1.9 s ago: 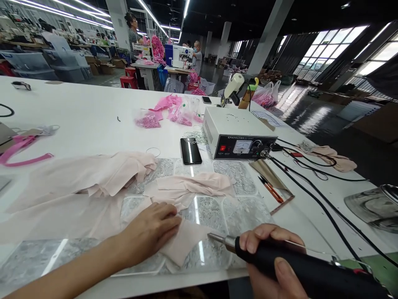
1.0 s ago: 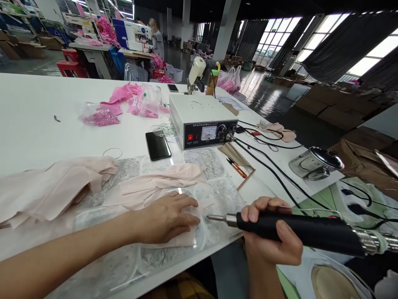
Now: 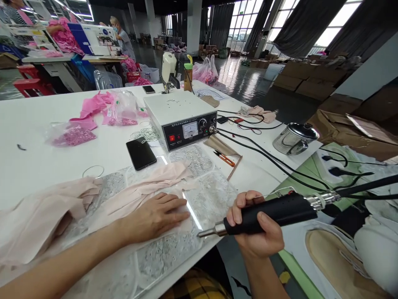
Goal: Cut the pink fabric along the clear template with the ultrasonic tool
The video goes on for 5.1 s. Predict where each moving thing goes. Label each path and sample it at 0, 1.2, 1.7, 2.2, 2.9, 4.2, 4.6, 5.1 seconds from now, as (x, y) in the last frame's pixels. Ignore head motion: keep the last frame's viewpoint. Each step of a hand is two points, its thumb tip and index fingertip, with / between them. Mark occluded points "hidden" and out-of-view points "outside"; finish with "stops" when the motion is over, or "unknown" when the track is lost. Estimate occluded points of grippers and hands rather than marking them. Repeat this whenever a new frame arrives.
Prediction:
black ultrasonic cutting tool: (272, 213) (283, 233) (280, 231) (279, 234) (276, 229) (272, 227) (271, 231) (287, 239)
pale pink fabric piece: (171, 218) (178, 216) (179, 215) (173, 213) (173, 211) (173, 212) (173, 212) (179, 213)
left hand: (180, 223)/(190, 218) (189, 225)/(194, 223) (188, 224)/(193, 223) (187, 228)/(195, 227) (187, 228)/(194, 227) (185, 228)/(194, 228) (185, 228)/(194, 227) (187, 232)/(198, 231)
right hand: (262, 214)/(251, 200) (268, 229)/(260, 212) (267, 228)/(258, 211) (267, 229)/(256, 212) (266, 229)/(256, 209) (257, 226)/(250, 214) (254, 230)/(249, 219) (266, 237)/(257, 223)

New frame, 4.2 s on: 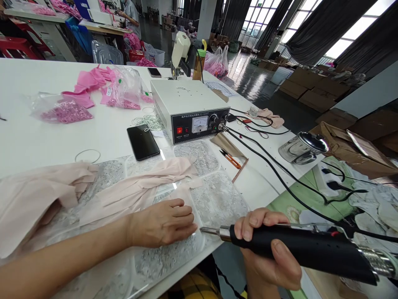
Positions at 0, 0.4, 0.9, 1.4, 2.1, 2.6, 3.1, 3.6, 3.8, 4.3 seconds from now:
black ultrasonic cutting tool: (297, 247) (299, 252) (320, 265) (320, 263) (304, 249) (307, 252) (302, 246) (289, 234) (293, 236) (303, 252)
pale pink fabric piece: (176, 211) (176, 211) (184, 213) (185, 213) (183, 214) (183, 213) (181, 214) (180, 215) (180, 217) (178, 228)
left hand: (190, 230)/(197, 229) (189, 229)/(197, 229) (193, 236)/(202, 234) (191, 232)/(202, 231) (192, 234)/(200, 233) (189, 231)/(199, 230) (189, 231)/(199, 231) (188, 231)/(198, 231) (187, 234)/(198, 232) (181, 225)/(191, 222)
right hand: (278, 242)/(271, 228) (276, 248)/(270, 234) (292, 258)/(281, 240) (289, 252)/(280, 238) (272, 239)/(266, 227) (273, 246)/(266, 230) (267, 233)/(262, 220) (251, 222)/(250, 214) (262, 228)/(258, 215) (265, 243)/(257, 227)

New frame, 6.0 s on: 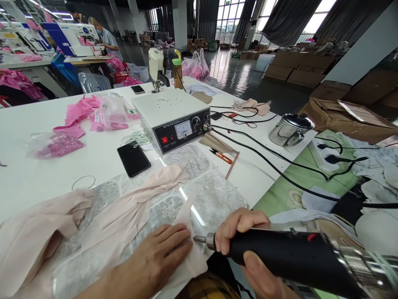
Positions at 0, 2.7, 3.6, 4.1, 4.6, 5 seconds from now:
black ultrasonic cutting tool: (286, 255) (283, 250) (268, 235) (267, 233) (260, 223) (258, 213)
left hand: (182, 256)/(195, 247) (190, 231)/(186, 225) (191, 235)/(186, 226) (191, 234)/(187, 225) stops
right hand: (250, 249)/(244, 236) (248, 249)/(242, 232) (235, 232)/(230, 218) (231, 228)/(228, 214) (224, 220)/(225, 209) (228, 208)/(226, 198)

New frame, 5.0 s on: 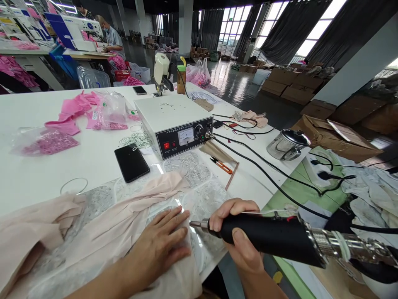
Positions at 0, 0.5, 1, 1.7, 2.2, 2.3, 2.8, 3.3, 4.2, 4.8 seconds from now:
black ultrasonic cutting tool: (266, 233) (258, 230) (266, 223) (284, 227) (261, 247) (256, 251) (228, 277) stops
pale pink fabric piece: (176, 268) (177, 266) (176, 268) (171, 280) (167, 274) (165, 278) outside outside outside outside
left hand: (187, 248)/(185, 237) (187, 247)/(186, 235) (186, 247)/(185, 237) (180, 251)/(183, 232) (148, 284)/(139, 292) (147, 289)/(140, 294) outside unknown
right hand: (236, 228)/(234, 216) (229, 224)/(230, 214) (242, 217)/(239, 206) (254, 219)/(251, 209) unknown

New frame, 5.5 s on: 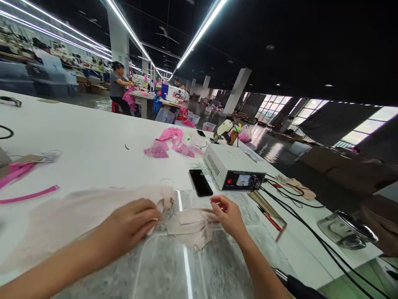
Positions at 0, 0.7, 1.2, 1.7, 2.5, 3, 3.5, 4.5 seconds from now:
pale pink fabric piece: (99, 212) (107, 201) stops
pale pink fabric piece: hidden (211, 210) (214, 205) (211, 248) (209, 263) (211, 259) (218, 264) (220, 257)
left hand: (151, 218)/(156, 218) (203, 207)/(201, 201) (220, 191)/(217, 187) unknown
right hand: (208, 201)/(208, 197) (233, 223)/(227, 216) (234, 219)/(233, 207) (243, 246)/(232, 240) (233, 261)/(232, 255) (252, 260)/(246, 253) (262, 278)/(251, 263) (259, 277)/(251, 259)

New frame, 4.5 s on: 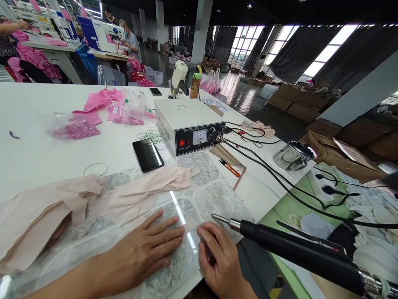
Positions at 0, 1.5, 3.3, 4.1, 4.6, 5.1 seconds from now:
black ultrasonic cutting tool: (297, 252) (297, 252) (290, 252) (272, 229) (269, 228) (262, 223)
pale pink fabric piece: (159, 245) (153, 251) (152, 250) (150, 253) stops
left hand: (168, 257)/(190, 239) (168, 265)/(184, 244) (169, 265)/(185, 243) (168, 264)/(185, 245) (168, 265)/(184, 245) (171, 265)/(184, 245)
right hand: (205, 242)/(197, 229) (204, 243)/(195, 224) (277, 245)/(277, 226) (259, 218)/(249, 212) (251, 217)/(245, 214) (245, 214)/(239, 208)

